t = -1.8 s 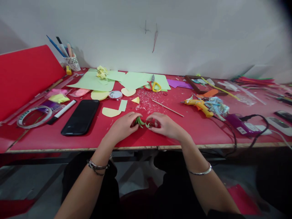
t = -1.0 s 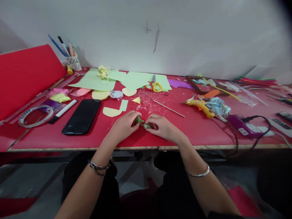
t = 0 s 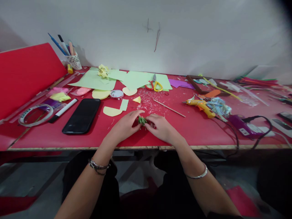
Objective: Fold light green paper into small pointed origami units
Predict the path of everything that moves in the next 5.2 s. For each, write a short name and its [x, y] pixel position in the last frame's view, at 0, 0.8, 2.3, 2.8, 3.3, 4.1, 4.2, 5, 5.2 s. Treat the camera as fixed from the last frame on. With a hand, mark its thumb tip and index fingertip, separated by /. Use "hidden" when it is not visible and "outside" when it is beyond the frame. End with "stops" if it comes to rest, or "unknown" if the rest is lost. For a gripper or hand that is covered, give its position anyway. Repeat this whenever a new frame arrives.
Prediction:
light green folded paper unit: [141, 120] [141, 125] [140, 122] [141, 119] [141, 119] [138, 119] [140, 117] [141, 113] [141, 113]
light green folded paper unit: [144, 122] [146, 128] [144, 124] [145, 121] [145, 122] [142, 125] [143, 124] [150, 117] [149, 118]
left hand: [141, 123]/[145, 112] [145, 130]/[149, 116] [136, 124]/[142, 110] [139, 123]/[143, 109] [136, 120]/[143, 112] [134, 115]/[138, 109] [133, 113]/[137, 109] [140, 116]/[142, 108] [141, 118]/[143, 107]
right hand: [146, 124]/[145, 126] [149, 125]/[146, 123] [147, 121]/[144, 121] [148, 119]/[144, 120] [148, 119]/[143, 119] [145, 122]/[142, 123] [146, 121]/[144, 123] [147, 118]/[143, 119] [146, 119]/[143, 118]

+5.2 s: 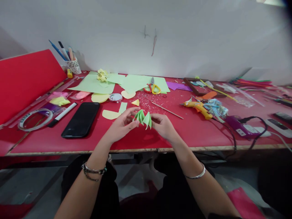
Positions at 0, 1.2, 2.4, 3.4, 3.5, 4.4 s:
light green folded paper unit: [140, 116] [134, 114] [139, 119] [138, 117] [138, 117] [142, 122]
left hand: [139, 121]/[141, 110] [132, 116]/[134, 112] [138, 118]/[139, 119] [136, 116]/[133, 117] [136, 116]/[134, 113] [144, 125]/[146, 117]
right hand: [145, 121]/[141, 121] [151, 116]/[150, 122] [150, 115]/[151, 116] [148, 118]/[149, 118] [148, 118]/[150, 118] [148, 122]/[147, 117]

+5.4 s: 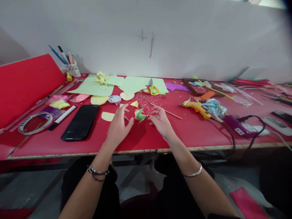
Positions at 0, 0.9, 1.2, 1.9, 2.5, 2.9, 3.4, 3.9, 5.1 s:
light green folded paper unit: [138, 114] [138, 114] [138, 114] [140, 115] [139, 117] [138, 118] [133, 115] [135, 118] [138, 121]
left hand: [132, 118]/[129, 105] [73, 131]/[64, 122] unknown
right hand: [150, 116]/[152, 109] [148, 119]/[147, 115] [148, 119]/[147, 115] [152, 123]/[146, 110] [152, 122]/[145, 109] [147, 119]/[137, 110] [150, 116]/[145, 115] [148, 122]/[144, 112] [147, 120]/[144, 116]

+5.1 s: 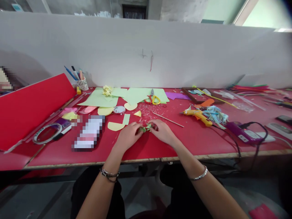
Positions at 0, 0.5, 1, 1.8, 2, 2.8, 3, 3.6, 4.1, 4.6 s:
light green folded paper unit: [142, 130] [144, 131] [142, 130] [135, 126] [137, 125] [133, 124] [132, 125] [133, 126] [134, 125] [139, 131]
light green folded paper unit: [149, 127] [149, 127] [152, 127] [141, 122] [142, 123] [150, 129] [152, 130] [154, 125] [149, 125] [146, 125]
left hand: [143, 131]/[143, 129] [144, 132]/[146, 131] [140, 134]/[141, 129] [136, 128]/[137, 128] [135, 127]/[137, 127] [135, 123]/[137, 121] [135, 124]/[138, 124] [128, 122]/[134, 123] [126, 120]/[138, 119] [136, 128]/[135, 118]
right hand: [151, 128]/[148, 125] [150, 127]/[153, 127] [151, 128]/[149, 127] [138, 124]/[138, 123] [139, 122]/[137, 121] [138, 124]/[137, 125] [145, 121]/[143, 120] [152, 128]/[150, 128] [148, 128]/[147, 124] [149, 124]/[149, 124]

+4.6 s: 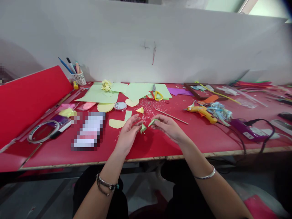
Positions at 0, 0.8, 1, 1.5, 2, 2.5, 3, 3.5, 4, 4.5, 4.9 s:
light green folded paper unit: [143, 128] [145, 130] [145, 130] [147, 129] [146, 127] [145, 128] [146, 127] [147, 131] [146, 132] [143, 132] [142, 139]
light green folded paper unit: [151, 123] [149, 127] [153, 127] [154, 134] [154, 134] [154, 134] [154, 134] [154, 134] [154, 134] [154, 134] [152, 132]
left hand: [140, 126]/[139, 115] [144, 133]/[147, 127] [144, 131]/[147, 129] [146, 128]/[148, 123] [146, 127]/[146, 130] [144, 125]/[143, 123] [146, 124]/[144, 133] [147, 125]/[145, 133] [145, 124]/[143, 134] [141, 126]/[138, 136] [139, 133]/[138, 134]
right hand: [154, 122]/[153, 121] [151, 128]/[146, 122] [148, 132]/[144, 124] [150, 126]/[149, 126] [151, 124]/[149, 124] [150, 129]/[147, 131] [149, 128]/[148, 134] [148, 131]/[152, 137] [149, 132]/[152, 138] [154, 128]/[148, 129] [152, 131]/[149, 133]

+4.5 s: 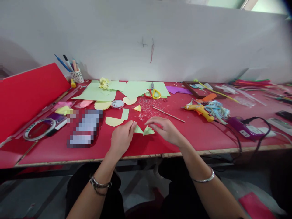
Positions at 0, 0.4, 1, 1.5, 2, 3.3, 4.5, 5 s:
light green folded paper unit: [138, 130] [138, 137] [136, 136] [136, 136] [136, 136] [138, 135] [141, 133] [141, 133]
light green folded paper unit: [149, 131] [147, 130] [146, 131] [143, 130] [145, 131] [147, 133] [145, 127] [142, 130]
left hand: [137, 124]/[133, 134] [135, 131]/[134, 132] [139, 137]/[138, 133] [130, 129]/[130, 128] [86, 122]/[88, 114] [135, 148]/[140, 139] [137, 135]/[137, 136] [138, 135]/[140, 136]
right hand: [149, 126]/[144, 127] [148, 129]/[145, 131] [146, 128]/[145, 132] [145, 129]/[145, 129] [147, 129]/[146, 128] [148, 133]/[146, 134] [146, 128]/[149, 125] [146, 130]/[145, 129]

